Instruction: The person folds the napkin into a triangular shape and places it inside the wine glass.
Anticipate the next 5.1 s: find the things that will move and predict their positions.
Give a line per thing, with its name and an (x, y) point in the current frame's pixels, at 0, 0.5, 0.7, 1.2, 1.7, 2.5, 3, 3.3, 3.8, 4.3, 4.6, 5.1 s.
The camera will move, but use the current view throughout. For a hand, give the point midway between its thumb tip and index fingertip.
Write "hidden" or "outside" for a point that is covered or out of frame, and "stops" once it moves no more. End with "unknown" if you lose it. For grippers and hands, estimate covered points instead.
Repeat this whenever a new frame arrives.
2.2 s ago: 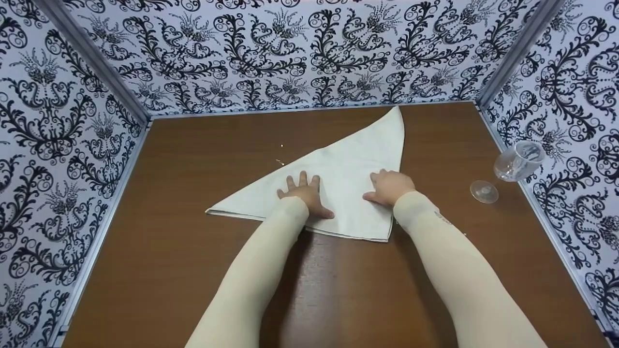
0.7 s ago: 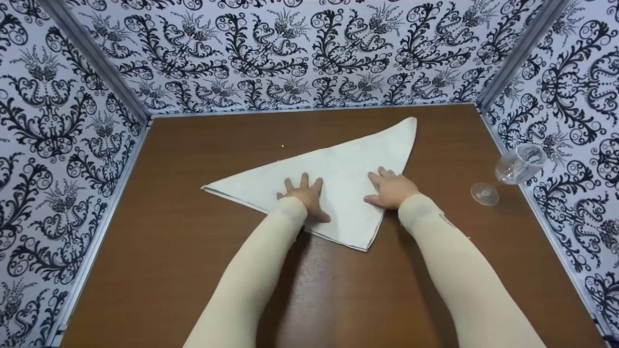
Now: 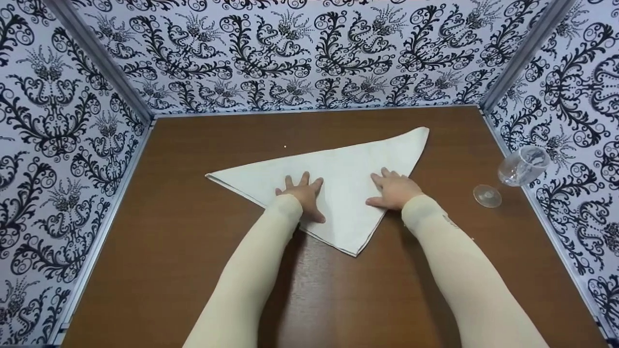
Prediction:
right hand: (371, 190) (371, 192) (370, 192) (370, 190) (370, 193) (369, 196) (364, 209) (359, 227) (352, 253) (350, 246) stops

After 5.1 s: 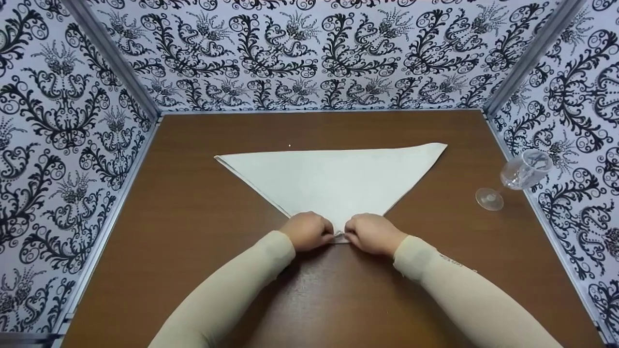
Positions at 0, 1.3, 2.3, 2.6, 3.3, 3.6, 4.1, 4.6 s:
left hand: (334, 242) (331, 248) (332, 241) (331, 236) (331, 235) (331, 239) (329, 238) (324, 231)

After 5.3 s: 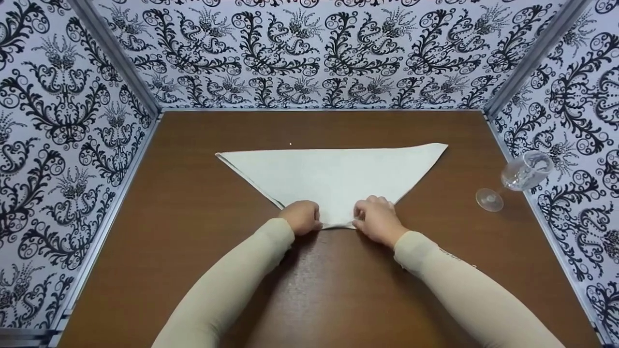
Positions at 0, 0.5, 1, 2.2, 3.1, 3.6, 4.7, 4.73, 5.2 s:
left hand: (320, 228) (321, 231) (319, 230) (314, 221) (324, 226) (332, 225) (327, 214) stops

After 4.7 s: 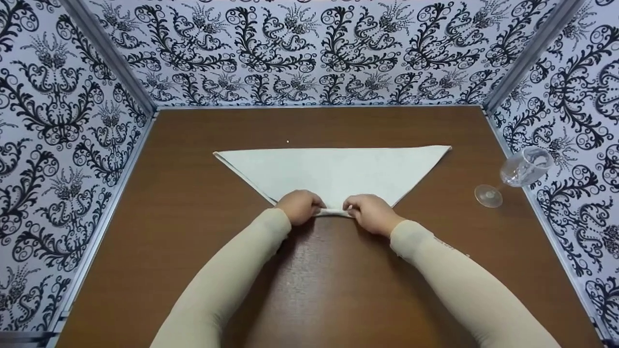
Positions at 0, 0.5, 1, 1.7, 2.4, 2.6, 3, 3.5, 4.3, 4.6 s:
right hand: (348, 215) (347, 216) (346, 220) (350, 218) (351, 215) (352, 214) (355, 211) (357, 213) stops

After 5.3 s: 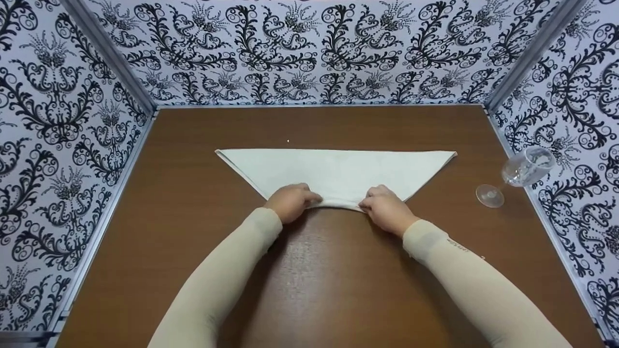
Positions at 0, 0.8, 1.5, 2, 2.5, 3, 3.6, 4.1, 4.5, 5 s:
right hand: (363, 211) (349, 212) (350, 209) (355, 206) (359, 206) (351, 210) (348, 211) (350, 209) (352, 205) (353, 204)

